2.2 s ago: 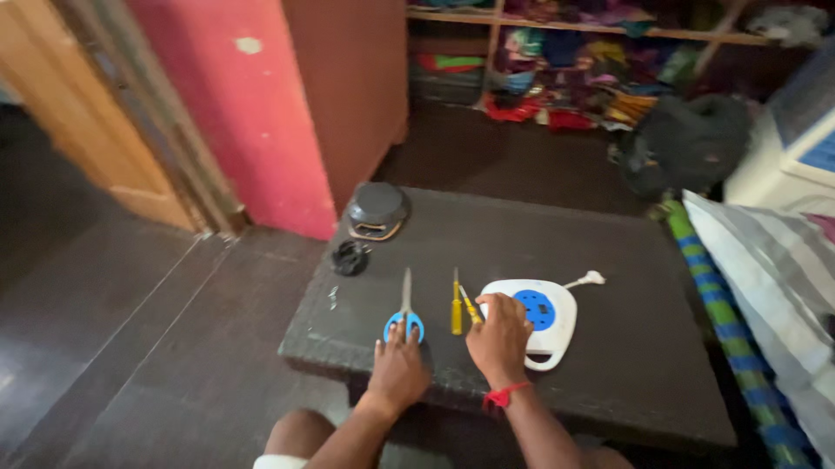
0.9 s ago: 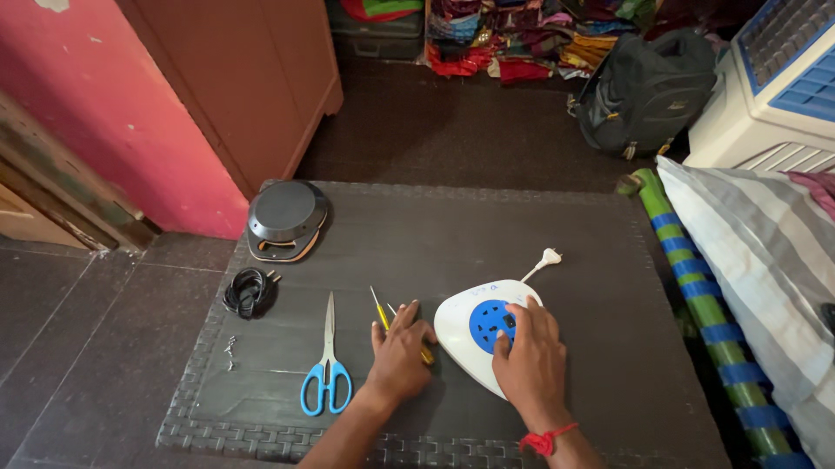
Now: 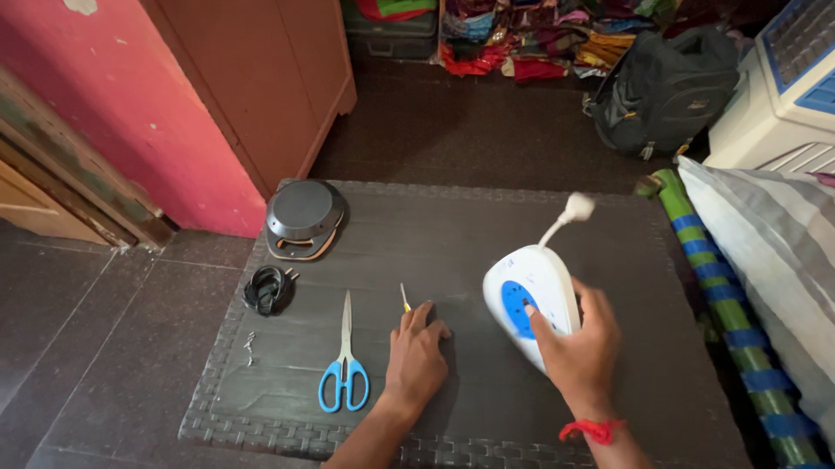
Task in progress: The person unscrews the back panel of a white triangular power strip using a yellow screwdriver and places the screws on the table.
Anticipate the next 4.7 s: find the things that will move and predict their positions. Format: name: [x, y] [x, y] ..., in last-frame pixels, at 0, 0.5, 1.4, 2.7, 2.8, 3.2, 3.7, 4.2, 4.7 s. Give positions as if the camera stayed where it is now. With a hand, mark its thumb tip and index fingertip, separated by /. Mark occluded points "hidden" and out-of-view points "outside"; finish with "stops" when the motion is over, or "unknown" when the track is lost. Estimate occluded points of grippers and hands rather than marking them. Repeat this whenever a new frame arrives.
white triangular power strip: [532, 305] [541, 345] [548, 356] [468, 364] stops
long yellow screwdriver: [408, 311] [399, 294] [414, 302] [411, 305] [421, 303] [451, 321] [497, 340] [438, 351] [443, 347]
short amber tester screwdriver: hidden hidden [423, 338] [418, 359] [418, 359] [418, 359] [418, 359] [423, 341] [426, 340]
left hand: [433, 346]/[445, 337] [424, 344]/[428, 331] [413, 340]/[415, 306] [404, 315]/[398, 291] [407, 314]/[404, 288] [420, 330]/[428, 288] [402, 325]/[406, 326] [423, 375]/[411, 366] [417, 358]/[406, 352]
right hand: [534, 312]/[562, 284] [526, 370]/[524, 312] [549, 328]/[579, 310] [498, 334]/[493, 304] [493, 335]/[485, 301] [449, 343]/[446, 318] [494, 325]/[477, 337] [428, 347]/[441, 301] [433, 343]/[443, 304]

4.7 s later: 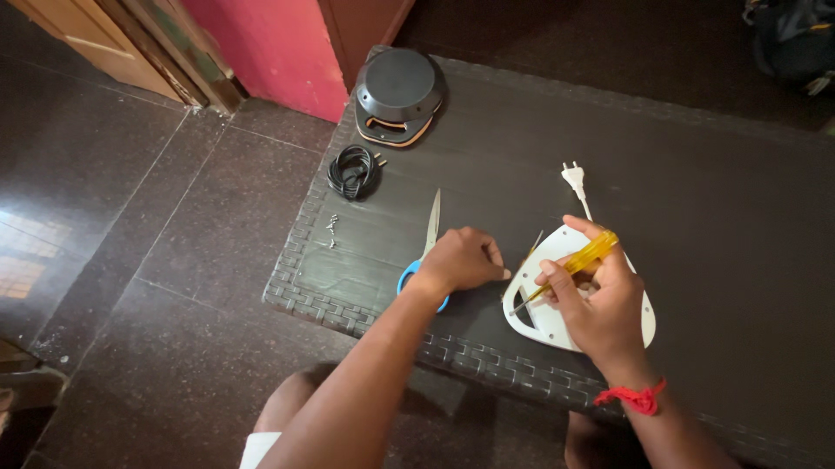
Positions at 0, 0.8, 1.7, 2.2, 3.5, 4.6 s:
white triangular power strip: [575, 290] [575, 290] [575, 290] [575, 290] [630, 273] [630, 275]
long yellow screwdriver: [565, 271] [624, 253] [662, 266] [602, 313] [628, 286] [617, 281]
short amber tester screwdriver: [527, 258] [504, 243] [470, 223] [481, 230] stops
small metal screw: [511, 314] [511, 314] [511, 314] [511, 314] [511, 314] [559, 306]
left hand: [506, 274]/[492, 265] [498, 260]/[475, 256] [467, 257]/[456, 257] [491, 296]/[492, 282] [531, 287]/[532, 283] [536, 296]/[536, 289]
right hand: [547, 264]/[566, 222] [645, 228]/[635, 217] [677, 242]/[658, 238] [601, 294]/[589, 286] [627, 269]/[657, 224] [614, 267]/[658, 228]

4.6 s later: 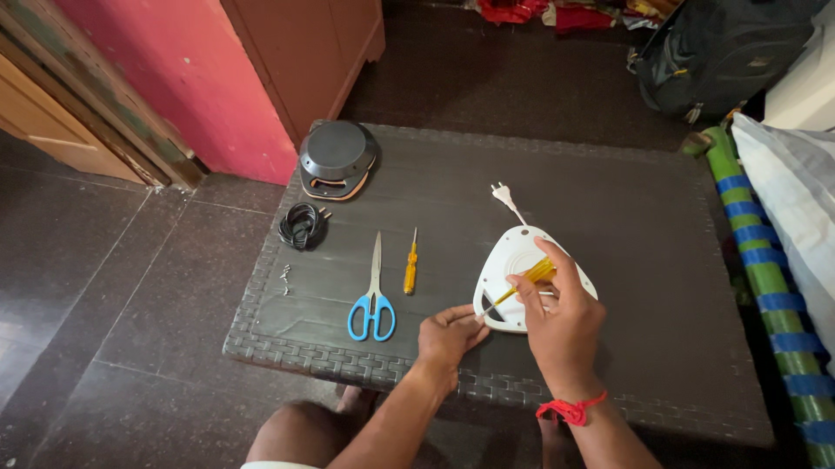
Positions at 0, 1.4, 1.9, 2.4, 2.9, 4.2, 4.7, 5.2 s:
long yellow screwdriver: [518, 285] [491, 297] [495, 298] [495, 297] [496, 296] [503, 290] stops
right hand: [515, 275]/[538, 239] [491, 282]/[477, 265] [489, 290]/[499, 265] [509, 283]/[489, 266] [496, 284]/[488, 264] [518, 274]/[510, 254] stops

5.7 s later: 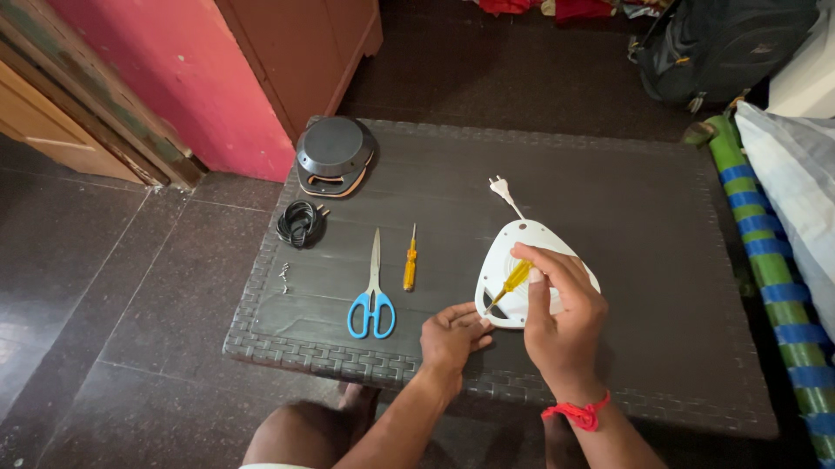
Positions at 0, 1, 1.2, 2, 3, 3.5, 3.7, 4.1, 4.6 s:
right hand: [532, 266]/[520, 246] [517, 270]/[512, 249] [525, 272]/[518, 246] [521, 268]/[520, 246] [510, 274]/[508, 249] [516, 270]/[511, 247] [526, 272]/[518, 240] stops

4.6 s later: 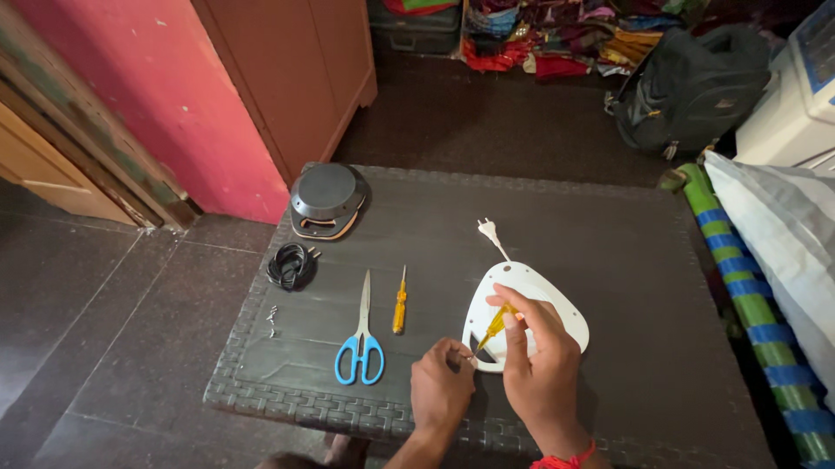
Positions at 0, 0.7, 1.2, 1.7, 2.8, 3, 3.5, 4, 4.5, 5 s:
long yellow screwdriver: [494, 327] [493, 329] [487, 328] [487, 334] [516, 349] [510, 356] [487, 362] [481, 363] stops
left hand: [470, 357]/[467, 359] [473, 361]/[468, 362] [471, 359]/[469, 358] [471, 360]/[468, 359] [464, 357]/[465, 353] [460, 355]/[465, 358] [462, 355]/[456, 355] [468, 362]/[459, 353] [450, 349]/[449, 343] [455, 354]/[454, 346]
right hand: [508, 313]/[499, 287] [509, 314]/[496, 288] [499, 314]/[485, 294] [488, 323]/[484, 300] [530, 309]/[517, 288] [516, 317]/[501, 302] [482, 367]/[475, 352] [482, 368]/[479, 362] [473, 364]/[480, 365] [471, 358]/[484, 362]

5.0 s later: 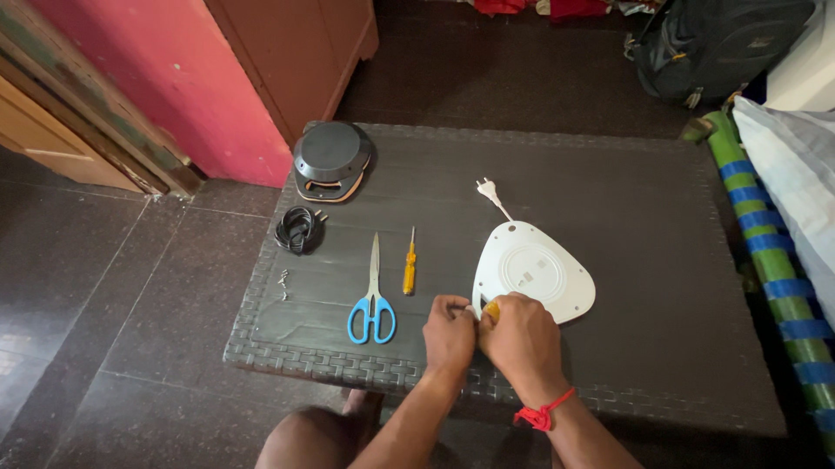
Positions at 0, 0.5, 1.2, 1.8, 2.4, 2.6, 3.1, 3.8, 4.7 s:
long yellow screwdriver: [492, 314] [512, 299] [476, 304] [451, 301] [504, 253] [518, 254] [554, 267] [535, 269] [603, 275]
short amber tester screwdriver: [410, 263] [410, 263] [410, 263] [410, 263] [410, 263] [410, 263] [410, 263] [386, 256] [376, 263]
blue-handled scissors: [373, 293] [373, 293] [373, 293] [373, 293] [368, 291] [358, 280] [338, 277] stops
small metal screw: [471, 311] [482, 295] [376, 294] [285, 304] [296, 297] stops
left hand: [467, 311]/[465, 304] [480, 293]/[486, 304] [375, 289]/[377, 295] [280, 308]/[288, 308] [422, 349]/[400, 294] [409, 333]/[382, 283] [399, 322]/[387, 271] [436, 318]/[405, 273] [496, 306]/[490, 281]
right hand: [483, 315]/[496, 319] [492, 292]/[489, 287] [506, 262]/[475, 264] [478, 253]/[450, 265] [566, 243]/[506, 248] [580, 247]/[521, 251] [618, 258]/[553, 264] [590, 249]/[538, 263] [626, 256]/[597, 262]

